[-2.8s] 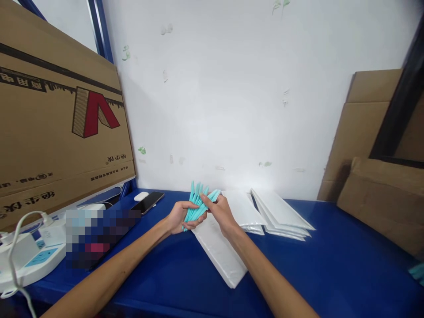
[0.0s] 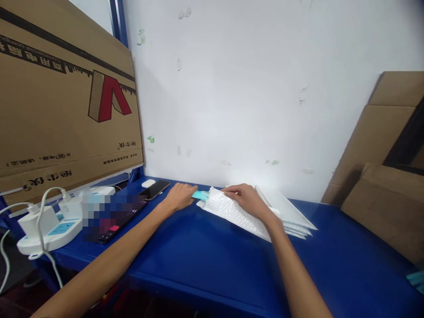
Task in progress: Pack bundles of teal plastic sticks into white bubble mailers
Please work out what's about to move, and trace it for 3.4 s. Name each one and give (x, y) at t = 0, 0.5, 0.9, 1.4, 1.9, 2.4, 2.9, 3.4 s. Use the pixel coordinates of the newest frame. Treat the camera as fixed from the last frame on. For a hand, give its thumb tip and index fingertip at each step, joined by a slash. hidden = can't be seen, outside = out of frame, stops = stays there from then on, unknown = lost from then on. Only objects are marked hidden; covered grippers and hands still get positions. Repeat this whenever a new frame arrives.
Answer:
white bubble mailer: (235, 213) (233, 215) (228, 215) (227, 234) (221, 246) (215, 195) (215, 213) (207, 230)
left hand: (194, 196)/(194, 195) (196, 195)/(198, 195) (192, 195)/(193, 194) (190, 195)/(200, 194) (196, 192)/(206, 189) (185, 172)/(200, 172) (214, 200)/(219, 196) (209, 187)/(208, 181)
right hand: (226, 193)/(219, 192) (222, 193)/(215, 192) (217, 194)/(211, 194) (207, 203)/(209, 197) (200, 206)/(200, 206) (218, 177)/(218, 170) (227, 174)/(225, 172) (222, 184)/(218, 181)

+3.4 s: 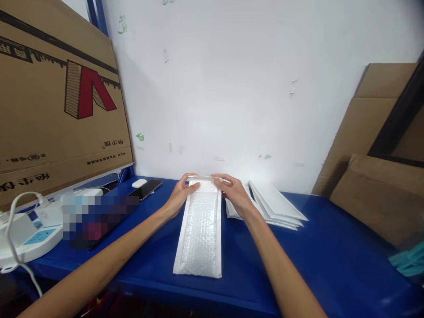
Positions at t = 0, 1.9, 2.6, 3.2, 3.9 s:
white bubble mailer: (200, 228) (316, 162) (278, 171) (290, 199) (268, 172)
left hand: (201, 184)/(201, 178) (208, 196)/(207, 211) (208, 198)/(209, 212) (273, 209)/(265, 180) (269, 169)/(266, 178)
right hand: (215, 180)/(211, 177) (341, 128)/(325, 126) (308, 123)/(285, 124) (265, 147)/(251, 147) (292, 112)/(271, 123)

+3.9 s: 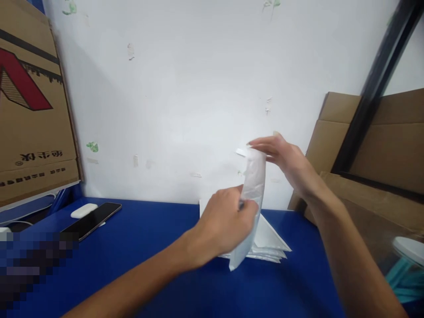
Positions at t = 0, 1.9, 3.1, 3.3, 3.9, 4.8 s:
white bubble mailer: (249, 208) (220, 229) (223, 223) stops
stack of white bubble mailers: (255, 238) (240, 233) stops
left hand: (250, 202)/(247, 216) (214, 201)/(204, 197) (172, 217)/(167, 227) stops
right hand: (274, 136)/(251, 145) (243, 214)/(256, 209) (265, 214)/(267, 211) unknown

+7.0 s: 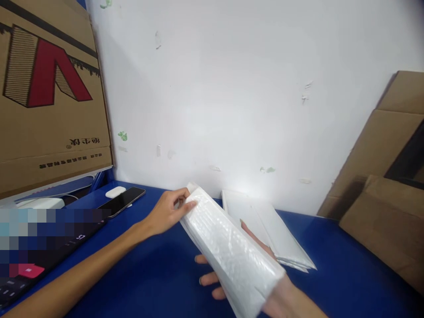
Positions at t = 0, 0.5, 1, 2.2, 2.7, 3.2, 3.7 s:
white bubble mailer: (229, 252) (221, 229) (238, 229) stops
left hand: (196, 202)/(187, 208) (184, 202)/(187, 212) (190, 235)/(198, 235) (196, 259)/(195, 251) (198, 252)/(195, 247) (189, 254)/(197, 241) (195, 248)/(196, 247)
right hand: (242, 220)/(205, 251) (250, 215)/(240, 221) (266, 206)/(258, 219) (264, 207)/(263, 217) (268, 206)/(270, 219) stops

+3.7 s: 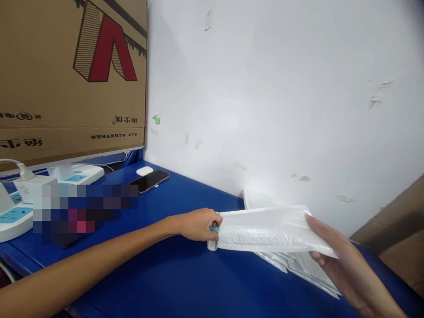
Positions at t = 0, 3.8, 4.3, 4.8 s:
white bubble mailer: (268, 231) hidden hidden (362, 277)
left hand: (217, 239)/(218, 238) (219, 223)/(211, 222) (212, 206)/(207, 207) (221, 224)/(215, 219)

